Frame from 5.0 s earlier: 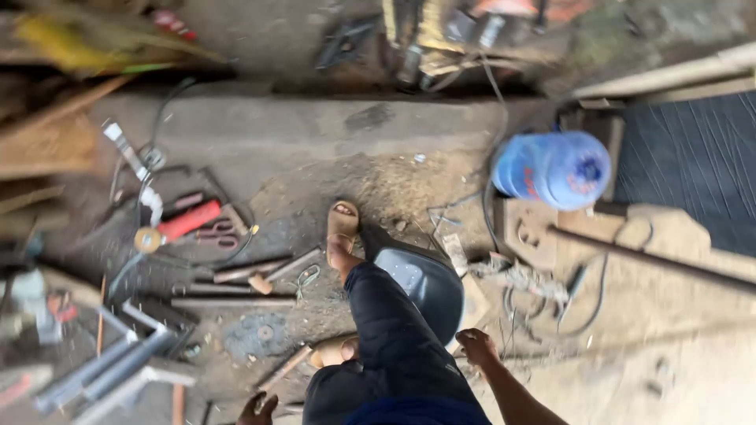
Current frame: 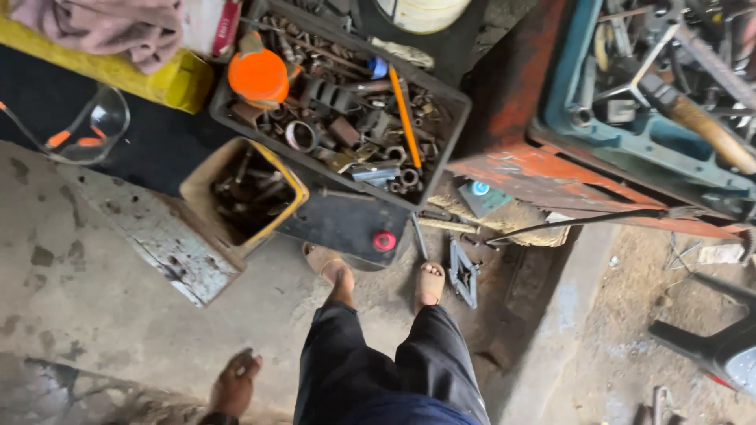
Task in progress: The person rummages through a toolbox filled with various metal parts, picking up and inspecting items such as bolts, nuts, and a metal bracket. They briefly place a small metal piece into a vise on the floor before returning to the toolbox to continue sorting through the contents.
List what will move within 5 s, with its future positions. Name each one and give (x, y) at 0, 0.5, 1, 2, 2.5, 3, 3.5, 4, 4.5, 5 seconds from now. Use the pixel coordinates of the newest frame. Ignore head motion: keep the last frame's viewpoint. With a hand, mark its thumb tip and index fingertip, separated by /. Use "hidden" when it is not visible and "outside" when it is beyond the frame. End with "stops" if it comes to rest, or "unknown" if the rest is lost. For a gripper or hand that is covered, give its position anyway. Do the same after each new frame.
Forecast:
round orange plastic cap: (257, 77) (257, 77) (257, 77) (277, 102) (256, 105) (253, 82) (272, 70) stops
brass-colored metal bracket: (341, 162) (341, 162) (341, 162) (341, 162) (341, 162) (341, 162) (341, 162) (331, 154) (320, 146) hidden
left hand: (259, 363)/(251, 356) (186, 295)/(178, 283) (259, 138)/(261, 121) (298, 110)/(304, 94) (284, 109)/(280, 105) (268, 76)/(273, 70) (348, 150)/(357, 137) (365, 143)/(357, 138) (331, 118)/(326, 119) (345, 133)/(349, 137)

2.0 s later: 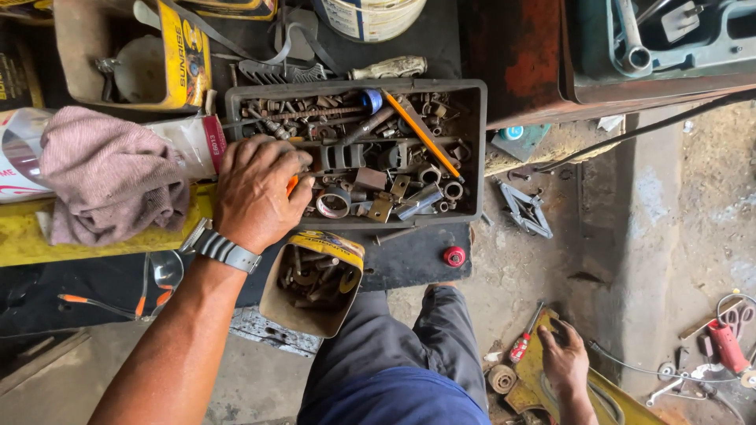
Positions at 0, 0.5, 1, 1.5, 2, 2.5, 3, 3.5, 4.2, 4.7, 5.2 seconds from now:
round orange plastic cap: (288, 184) (274, 207) (262, 192) (275, 170) stops
brass-colored metal bracket: (380, 209) (380, 209) (380, 209) (380, 209) (363, 206) (347, 203) hidden hidden hidden (355, 195) (355, 195)
left hand: (309, 179)/(307, 160) (300, 195)/(294, 193) (272, 178)/(272, 169) (376, 198)/(379, 184) (386, 177)/(377, 177) (345, 173)/(339, 175) (364, 178)/(370, 181) (380, 189)/(383, 190) (389, 197)/(367, 197) (383, 225)/(371, 211) (267, 199)/(264, 193)
right hand: (543, 327)/(554, 321) (539, 333)/(547, 328) (529, 321)/(535, 317) (506, 293)/(515, 285) (510, 306)/(518, 300) (517, 304)/(525, 297) (511, 308)/(519, 302) (511, 313)/(519, 307) (511, 297)/(520, 289) (497, 273)/(506, 261) (493, 211)/(479, 210)

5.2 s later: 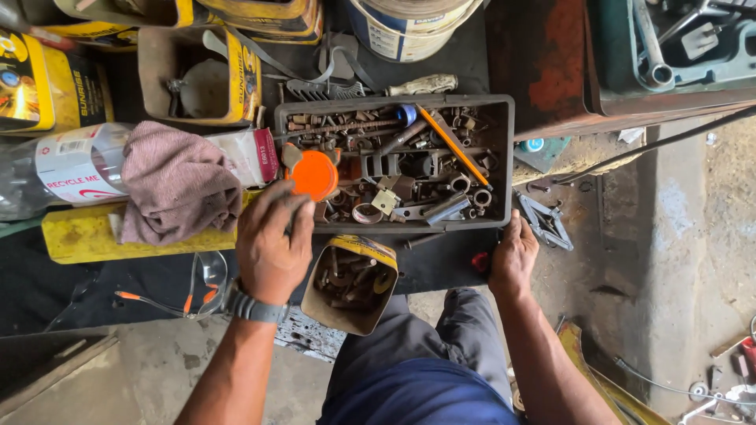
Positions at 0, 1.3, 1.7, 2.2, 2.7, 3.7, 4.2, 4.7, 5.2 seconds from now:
small thin metal pin: hidden hidden hidden hidden hidden hidden (312, 120) (368, 172) (490, 258)
left hand: (307, 201)/(305, 196) (291, 90)/(286, 108) (283, 87)/(273, 69) (286, 84)/(263, 76) (282, 81)/(273, 77) (277, 76)/(269, 65) (297, 121)/(281, 89) (347, 172)/(328, 132) (471, 258)/(469, 207)
right hand: (516, 217)/(502, 216) (505, 203)/(489, 219) (506, 208)/(488, 225) (502, 211)/(486, 219) (503, 211)/(487, 220) (503, 209)/(489, 215) (502, 212)/(485, 223) (508, 216)/(504, 211) (492, 271)/(495, 249)

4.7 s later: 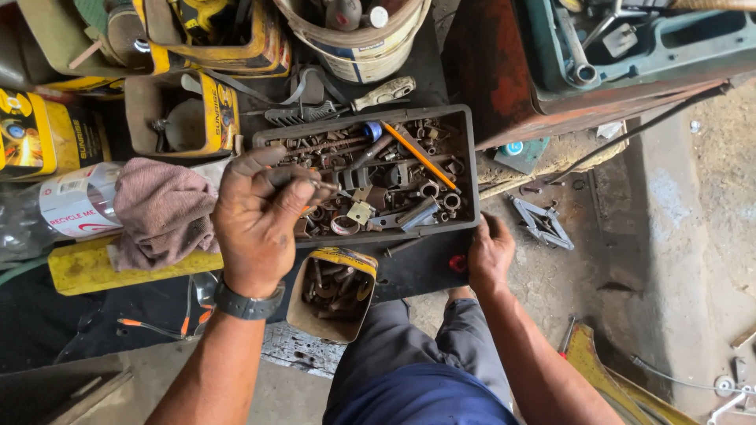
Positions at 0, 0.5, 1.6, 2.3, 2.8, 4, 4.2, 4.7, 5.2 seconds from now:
small thin metal pin: (325, 185) (443, 254) (535, 323) outside outside outside outside outside outside
left hand: (306, 187)/(284, 153) (423, 255)/(415, 208) (528, 327)/(512, 326) outside outside outside outside outside outside
right hand: (483, 218)/(480, 214) (447, 267)/(449, 246) (545, 335)/(549, 334) outside outside outside outside outside outside

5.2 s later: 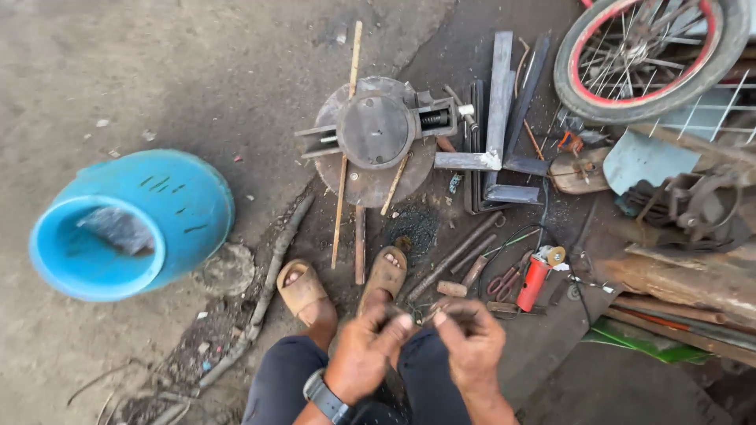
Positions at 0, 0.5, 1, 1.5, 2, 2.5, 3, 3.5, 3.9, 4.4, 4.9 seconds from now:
small thin metal pin: (430, 315) (484, 168) (469, 146) (470, 147) (484, 141) (482, 136) (481, 130) (479, 123) (446, 120) stops
left hand: (406, 321)/(407, 328) (370, 173)/(360, 157) (407, 175)/(399, 144) (437, 164)/(440, 123) (432, 158)/(434, 127) (433, 153)/(434, 125) stops
right hand: (441, 318)/(447, 317) (493, 167)/(497, 160) (476, 150)/(479, 145) (478, 151)/(480, 147) (490, 147)/(496, 143) (457, 109)/(457, 102) (458, 120)/(453, 118) (484, 125)/(491, 121) (448, 119)/(452, 118) (444, 117)/(445, 120) (445, 119)/(447, 125)

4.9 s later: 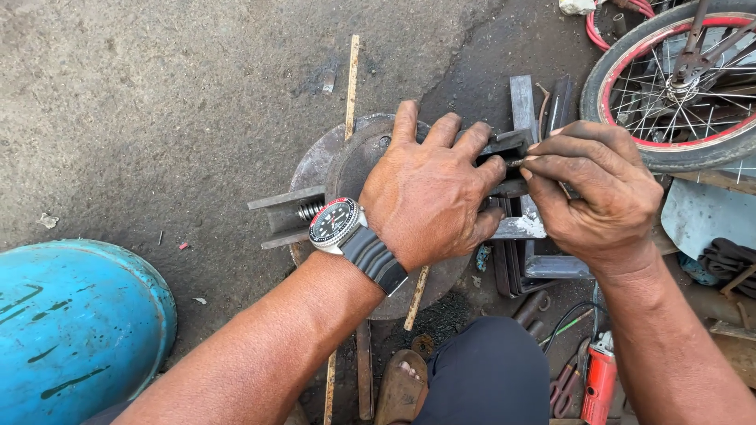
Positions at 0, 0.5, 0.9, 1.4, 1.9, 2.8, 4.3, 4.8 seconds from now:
small thin metal pin: (519, 162) (603, 143) (538, 197) hidden hidden hidden hidden hidden
gray metal vise with round base: (398, 191) (402, 190) (410, 189) (416, 183) (416, 181) (416, 181) (418, 181) (420, 198)
left hand: (504, 213)/(490, 172) (506, 209)/(488, 167) (504, 212)/(490, 177) (504, 209)/(492, 175) (505, 215)/(508, 165) (506, 222)/(509, 162) (506, 226)/(512, 166) (506, 235)/(503, 182)
right hand: (524, 155)/(531, 166) (618, 142)/(637, 145) (554, 198)/(551, 186) (514, 177)/(516, 170) (511, 165)/(510, 168) (500, 175)/(508, 170) (501, 175)/(509, 177) (526, 219)/(526, 208)

